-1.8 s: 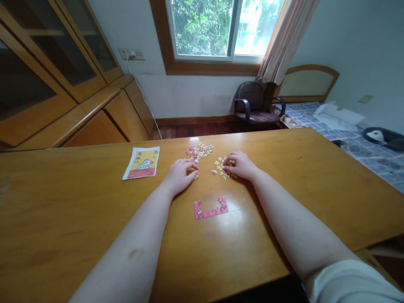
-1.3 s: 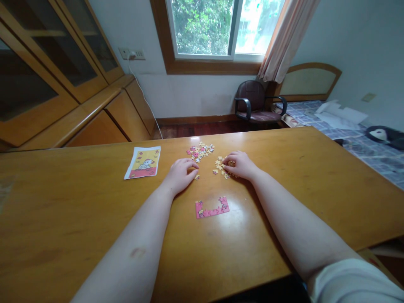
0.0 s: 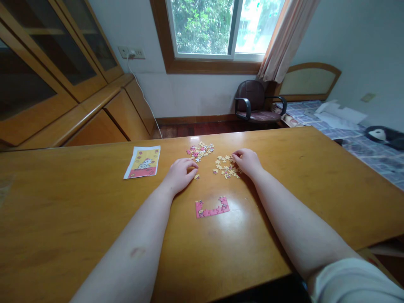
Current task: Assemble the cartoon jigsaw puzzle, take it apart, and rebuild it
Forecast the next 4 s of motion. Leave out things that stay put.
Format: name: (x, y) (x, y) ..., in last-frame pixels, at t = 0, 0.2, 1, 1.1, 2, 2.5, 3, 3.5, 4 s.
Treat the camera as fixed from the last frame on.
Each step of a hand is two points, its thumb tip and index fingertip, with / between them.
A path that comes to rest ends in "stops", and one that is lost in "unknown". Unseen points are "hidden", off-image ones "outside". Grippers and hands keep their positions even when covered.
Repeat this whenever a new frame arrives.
yellow patterned puzzle piece: (227, 176) (227, 176) (226, 177) (225, 177) (212, 181) (213, 176) (211, 179) stops
left hand: (196, 170)/(197, 170) (196, 170)/(197, 170) (196, 170)/(198, 170) (196, 170)/(198, 170) (196, 169)/(197, 170) (196, 170)/(198, 170) (200, 175)/(204, 175) (204, 182)/(208, 176) (204, 183)/(208, 176)
right hand: (234, 155)/(233, 157) (234, 155)/(232, 157) (227, 179)/(231, 177) (226, 180)/(229, 177) (217, 183)/(213, 182) (215, 181)/(215, 178) (213, 178)/(211, 176) (211, 182)/(212, 180) (209, 181)/(210, 179)

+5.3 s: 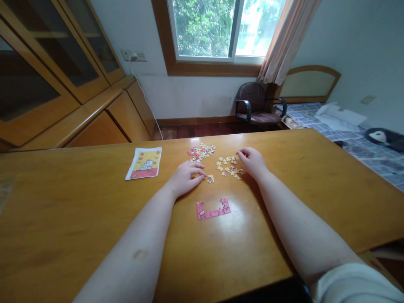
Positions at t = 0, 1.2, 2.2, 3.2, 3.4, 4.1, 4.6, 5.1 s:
right hand: (238, 153)/(237, 157) (243, 168)/(238, 168) (244, 163)/(239, 163) (231, 168)/(228, 162) (226, 172)/(226, 159) (220, 179)/(217, 170) (221, 178)/(217, 177) (223, 174)/(221, 166)

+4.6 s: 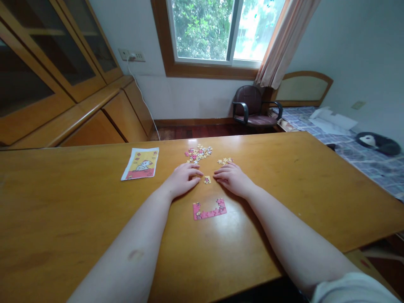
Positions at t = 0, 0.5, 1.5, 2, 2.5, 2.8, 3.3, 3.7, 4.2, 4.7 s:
right hand: (218, 179)/(214, 178) (219, 175)/(217, 167) (216, 184)/(217, 181) (209, 190)/(212, 185) (208, 188)/(211, 185) (210, 187)/(211, 187) (209, 188)/(211, 186) (232, 166)/(230, 167) (247, 172)/(245, 173) (245, 183)/(246, 186)

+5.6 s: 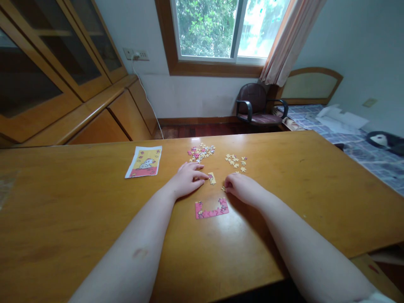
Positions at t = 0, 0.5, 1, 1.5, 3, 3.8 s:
yellow edge puzzle piece: (224, 187) (214, 186) (213, 185) (213, 185) (220, 186) (220, 186)
left hand: (204, 180)/(209, 179) (204, 181)/(209, 179) (204, 181)/(209, 180) (205, 181)/(209, 179) (200, 178)/(202, 174) (197, 172)/(200, 168)
right hand: (228, 190)/(226, 189) (216, 187)/(215, 186) (215, 187)/(214, 187) (214, 188)/(214, 190) (236, 173)/(236, 174) (250, 169)/(248, 171)

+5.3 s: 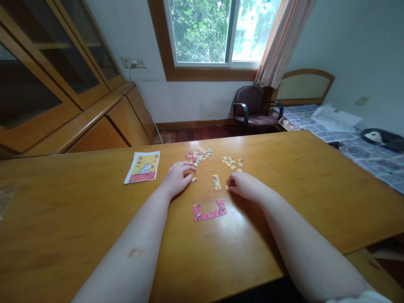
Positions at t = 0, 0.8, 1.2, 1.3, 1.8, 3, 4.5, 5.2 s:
yellow puzzle piece with pink spot: (227, 187) (227, 187) (208, 187) (203, 187) (193, 183) stops
left hand: (192, 174)/(196, 173) (193, 174)/(197, 173) (192, 175)/(195, 176) (190, 176)/(194, 176) (190, 174)/(193, 175) (189, 178)/(195, 180) (194, 179)/(195, 178) (195, 183)/(193, 178)
right hand: (231, 189)/(230, 189) (230, 189)/(227, 188) (211, 189)/(207, 189) (206, 187)/(202, 187) (196, 184)/(194, 183) (200, 184)/(196, 186) (200, 180)/(197, 181) (217, 189)/(213, 180)

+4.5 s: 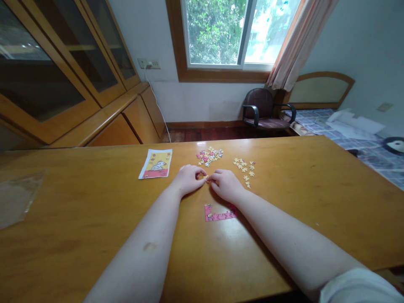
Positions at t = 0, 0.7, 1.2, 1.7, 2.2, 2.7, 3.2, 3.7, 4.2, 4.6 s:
right hand: (212, 180)/(208, 181) (228, 191)/(224, 181) (227, 190)/(222, 181) (249, 163)/(247, 161) (258, 162)/(252, 161) (258, 167)/(250, 165) (257, 170)/(251, 168) (256, 172)/(255, 171) (257, 174)/(257, 173) (222, 190)/(219, 187)

